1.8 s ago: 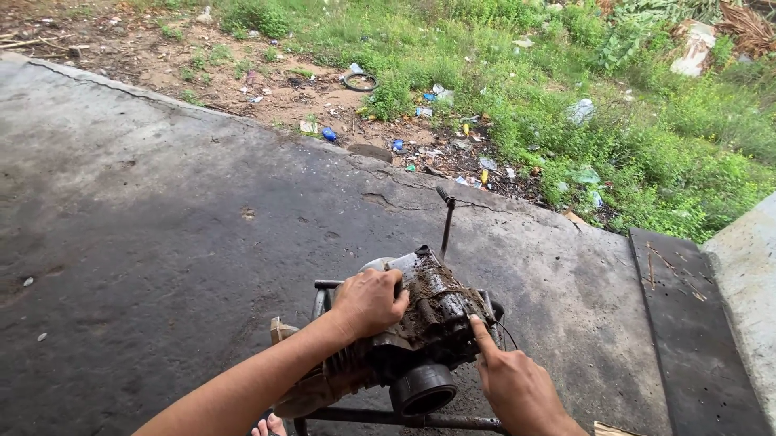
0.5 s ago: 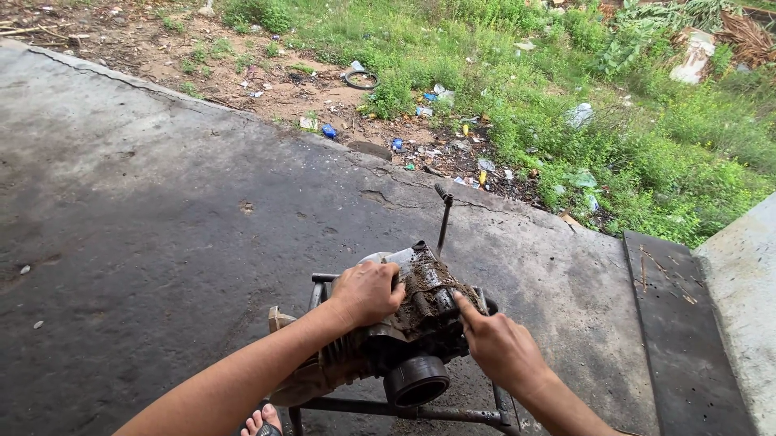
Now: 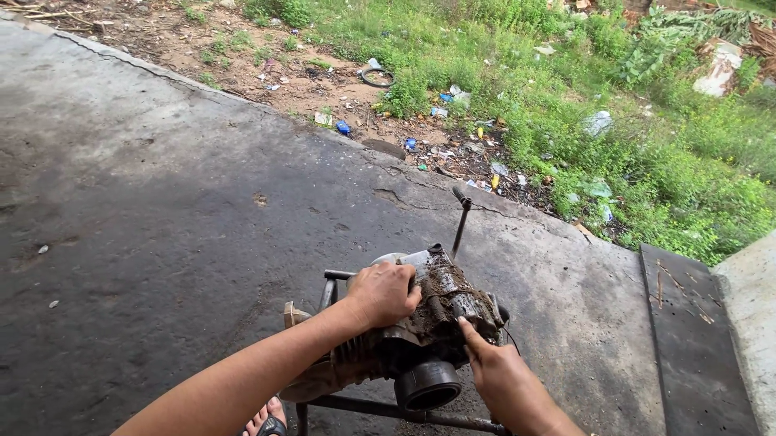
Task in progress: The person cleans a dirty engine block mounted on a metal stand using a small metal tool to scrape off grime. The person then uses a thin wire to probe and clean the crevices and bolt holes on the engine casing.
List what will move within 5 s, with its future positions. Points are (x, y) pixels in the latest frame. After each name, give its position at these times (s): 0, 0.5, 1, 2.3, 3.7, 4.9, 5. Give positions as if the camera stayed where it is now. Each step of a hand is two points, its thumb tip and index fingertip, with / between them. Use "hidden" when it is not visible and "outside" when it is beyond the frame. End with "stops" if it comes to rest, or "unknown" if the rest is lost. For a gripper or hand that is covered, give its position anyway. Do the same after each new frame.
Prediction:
black-handled metal scissors: hidden (511, 349) (578, 330) hidden (471, 349) (463, 347) (459, 345)
left hand: (417, 289)/(404, 283) (417, 286)/(405, 283) (419, 287)/(405, 285) (421, 290)/(410, 286) (437, 293)/(452, 285) (431, 293)/(439, 288) (430, 294)/(438, 289)
right hand: (468, 348)/(460, 316) (487, 327)/(475, 303) (496, 308)/(462, 293) (454, 357)/(443, 321) (468, 366)/(470, 331) (459, 357)/(461, 336) (460, 356)/(459, 339)

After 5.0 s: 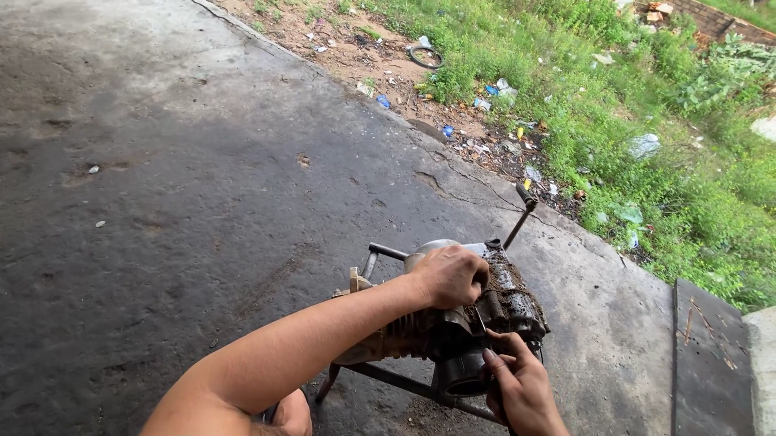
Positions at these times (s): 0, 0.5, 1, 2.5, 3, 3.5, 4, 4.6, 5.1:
black-handled metal scissors: (490, 343) (507, 346) (501, 351) (515, 365) (475, 371) (501, 378) (489, 377) (504, 376) (521, 370)
right hand: (491, 353)/(490, 337) (500, 355)/(494, 335) (501, 366)/(497, 344) (516, 384)/(515, 355) (483, 397)/(482, 360) (499, 397)/(495, 360) (493, 393)/(489, 360) (501, 394)/(494, 364) (510, 382)/(503, 358)

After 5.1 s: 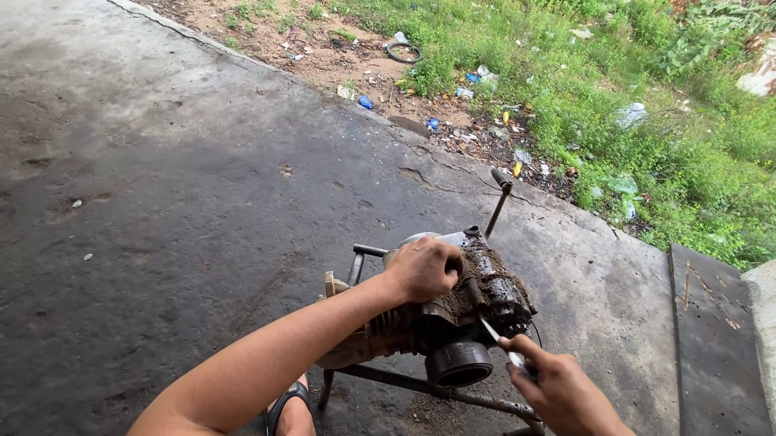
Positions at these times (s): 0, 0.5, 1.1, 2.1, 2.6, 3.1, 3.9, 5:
black-handled metal scissors: (512, 355) (515, 354) (463, 352) (460, 357) (443, 351) (454, 347) (443, 348) (468, 358)
right hand: (502, 369)/(494, 345) (512, 362)/(508, 345) (467, 367)/(464, 344) (462, 376)/(462, 355) (451, 370)/(447, 342) (457, 368)/(451, 340) (453, 371)/(447, 340) (472, 368)/(465, 346)

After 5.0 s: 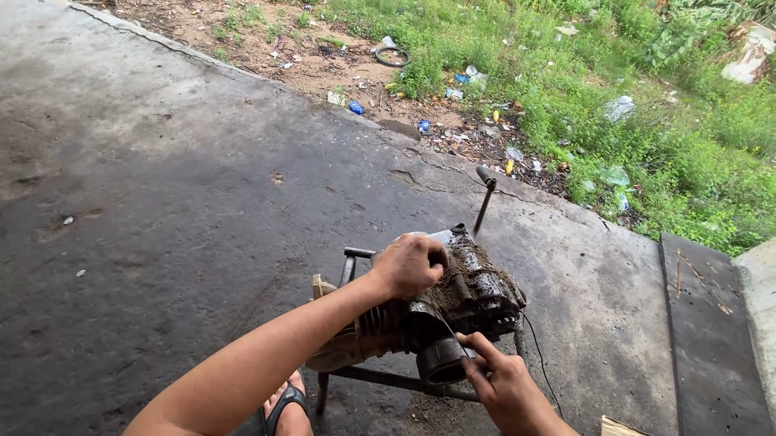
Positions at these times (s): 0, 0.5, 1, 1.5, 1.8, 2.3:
black-handled metal scissors: (464, 351) (480, 354) (496, 327) (515, 343) (504, 341) (495, 346)
right hand: (469, 361)/(461, 340) (479, 370)/(471, 335) (510, 359)/(501, 331) (502, 355)/(494, 332) (497, 353)/(489, 337) (497, 355)/(489, 338)

